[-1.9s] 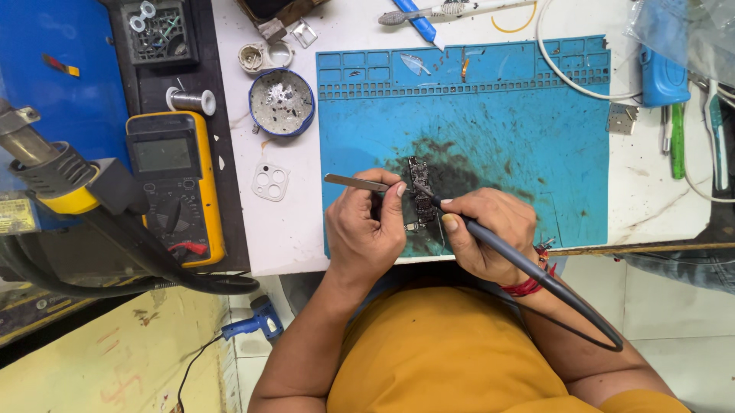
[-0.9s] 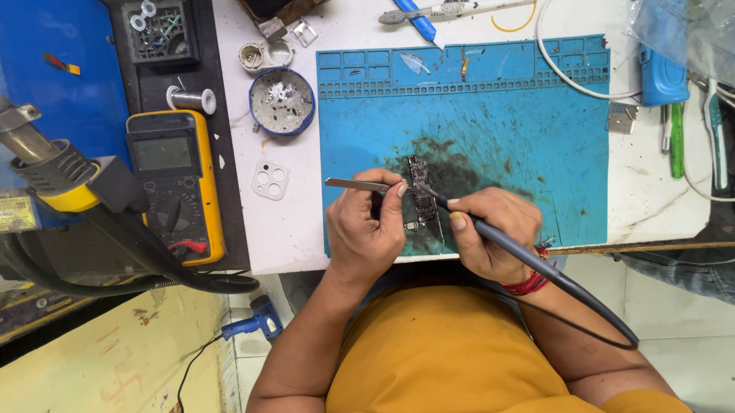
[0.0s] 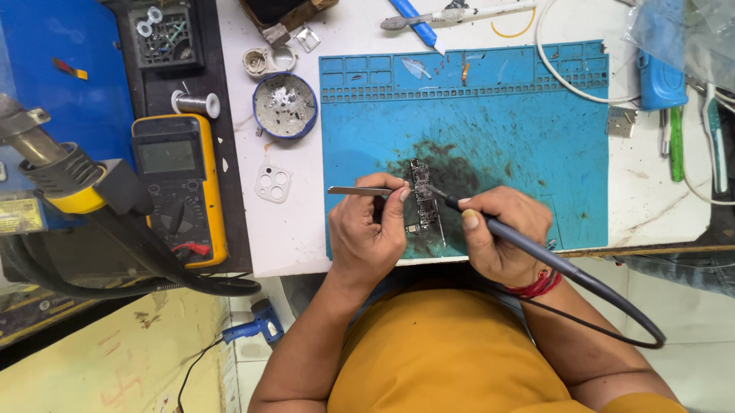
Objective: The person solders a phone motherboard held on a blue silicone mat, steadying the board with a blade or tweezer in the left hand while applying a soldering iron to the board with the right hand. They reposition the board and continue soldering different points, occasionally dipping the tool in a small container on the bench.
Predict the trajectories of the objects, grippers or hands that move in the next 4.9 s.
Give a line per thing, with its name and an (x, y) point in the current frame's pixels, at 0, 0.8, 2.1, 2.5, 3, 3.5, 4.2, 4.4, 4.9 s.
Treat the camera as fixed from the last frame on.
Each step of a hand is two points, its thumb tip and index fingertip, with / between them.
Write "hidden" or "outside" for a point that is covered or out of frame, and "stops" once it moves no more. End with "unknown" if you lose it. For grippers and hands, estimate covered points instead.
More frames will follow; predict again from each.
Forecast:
dark grey soldering iron: (508, 233) (494, 234) (494, 233) (494, 230) stops
right hand: (466, 207)/(468, 203) (448, 203)/(454, 201) (450, 202)/(455, 202) stops

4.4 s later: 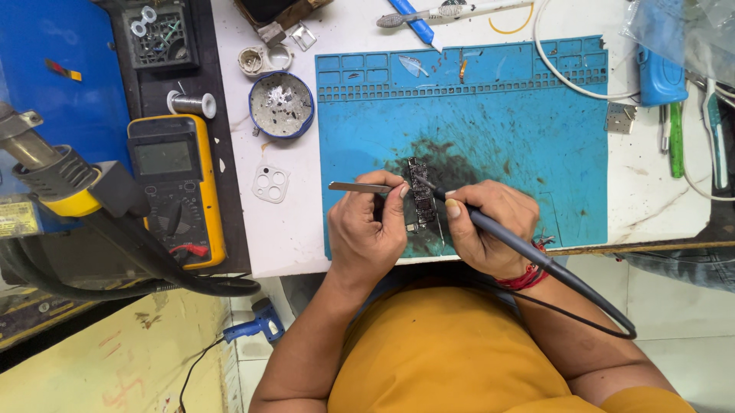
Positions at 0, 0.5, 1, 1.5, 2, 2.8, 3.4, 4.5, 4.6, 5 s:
metal tweezers: (371, 187) (372, 189) (370, 189) (370, 190) (374, 194) (375, 194) (367, 195) (307, 211) (307, 211) (345, 186)
dark grey soldering iron: (493, 226) (493, 225) (490, 226) (493, 226) (497, 227) (494, 224) (492, 233) (460, 210) (467, 206) (520, 228)
left hand: (402, 184)/(397, 182) (402, 184)/(396, 182) (402, 184)/(397, 183) (401, 185)/(396, 182) (403, 185)/(398, 179) (403, 186)/(398, 180) (395, 188)/(395, 181) (344, 199)/(334, 189) (340, 196)/(329, 185) (383, 182)/(379, 175)
right hand: (450, 196)/(457, 196) (452, 196)/(458, 198) (448, 196)/(454, 196) (453, 197)/(458, 200) (453, 194)/(459, 197) (455, 193)/(461, 196) (454, 199)/(458, 199) (433, 206)/(450, 167) (436, 202)/(463, 162) (470, 200)/(472, 196)

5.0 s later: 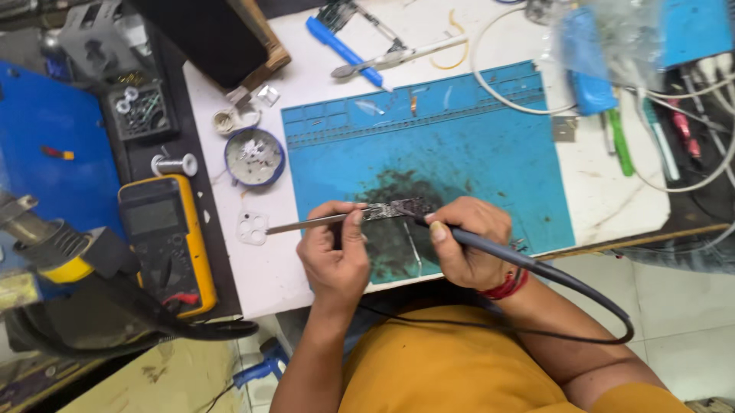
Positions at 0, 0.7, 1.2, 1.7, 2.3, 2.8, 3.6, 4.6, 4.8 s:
metal tweezers: (319, 221) (343, 218) stops
dark grey soldering iron: (480, 242) (466, 239) stops
left hand: (355, 213)/(350, 207) (371, 210)/(367, 209) stops

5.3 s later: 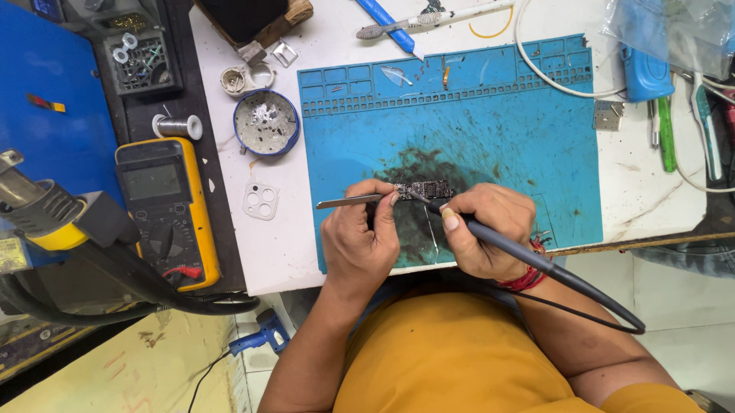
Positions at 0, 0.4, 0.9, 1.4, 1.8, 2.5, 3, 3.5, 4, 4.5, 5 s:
dark grey soldering iron: (487, 234) (486, 234) (484, 234) (486, 239) (489, 240) (487, 239) (485, 241) (485, 240) (483, 239) (483, 238) (470, 227)
right hand: (449, 208)/(455, 211) (447, 209)/(453, 210) (446, 210)/(451, 211) (445, 211)/(451, 214) (447, 214)/(453, 217) (447, 212)/(453, 215) (444, 214)/(451, 216) (443, 213)/(450, 215) (443, 211)/(449, 214) (443, 211)/(449, 212) (433, 199)/(435, 180)

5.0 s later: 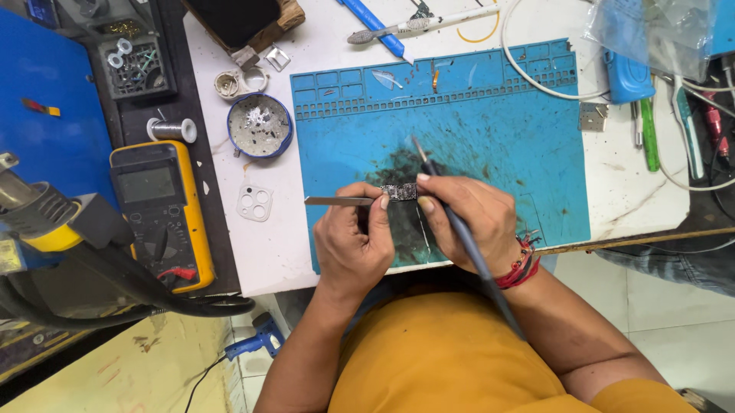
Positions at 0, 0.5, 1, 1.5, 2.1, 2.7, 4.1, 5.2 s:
dark grey soldering iron: (459, 225) (449, 219) (476, 226) (475, 228) stops
right hand: (423, 198)/(424, 179) (419, 201)/(436, 175) (438, 203)/(442, 204) (433, 204)/(437, 205) stops

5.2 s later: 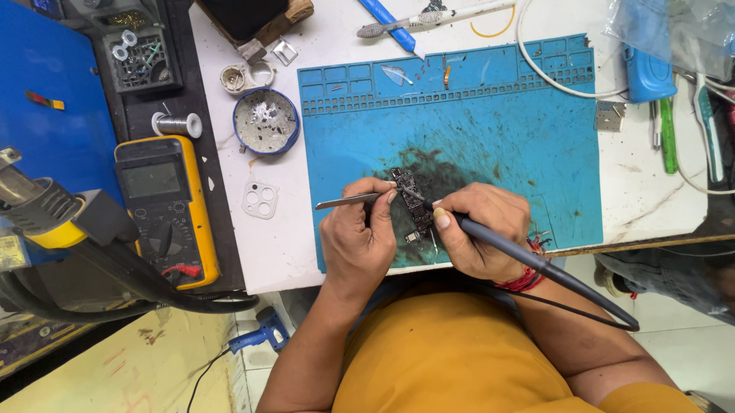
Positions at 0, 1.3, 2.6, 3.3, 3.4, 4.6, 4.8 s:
metal tweezers: (359, 198) (359, 198) (358, 199) (362, 202) (363, 201) (320, 206) (272, 203)
dark grey soldering iron: (481, 232) (482, 232) (482, 234) (477, 231) (476, 232) (452, 233) (436, 238)
phone motherboard: (413, 201) (413, 201) (413, 201) (413, 201) (413, 201) (414, 207) (411, 217)
left hand: (389, 191)/(385, 189) (389, 190)/(383, 187) (388, 191)/(382, 186) (391, 190)/(387, 185) (391, 190)/(387, 185) (358, 195)/(348, 182) (309, 186)/(298, 176)
right hand: (439, 207)/(444, 207) (440, 206)/(445, 207) (441, 206)/(446, 206) (438, 204)/(444, 202) (439, 204)/(444, 204) (437, 214)/(417, 194) (425, 224)/(402, 208)

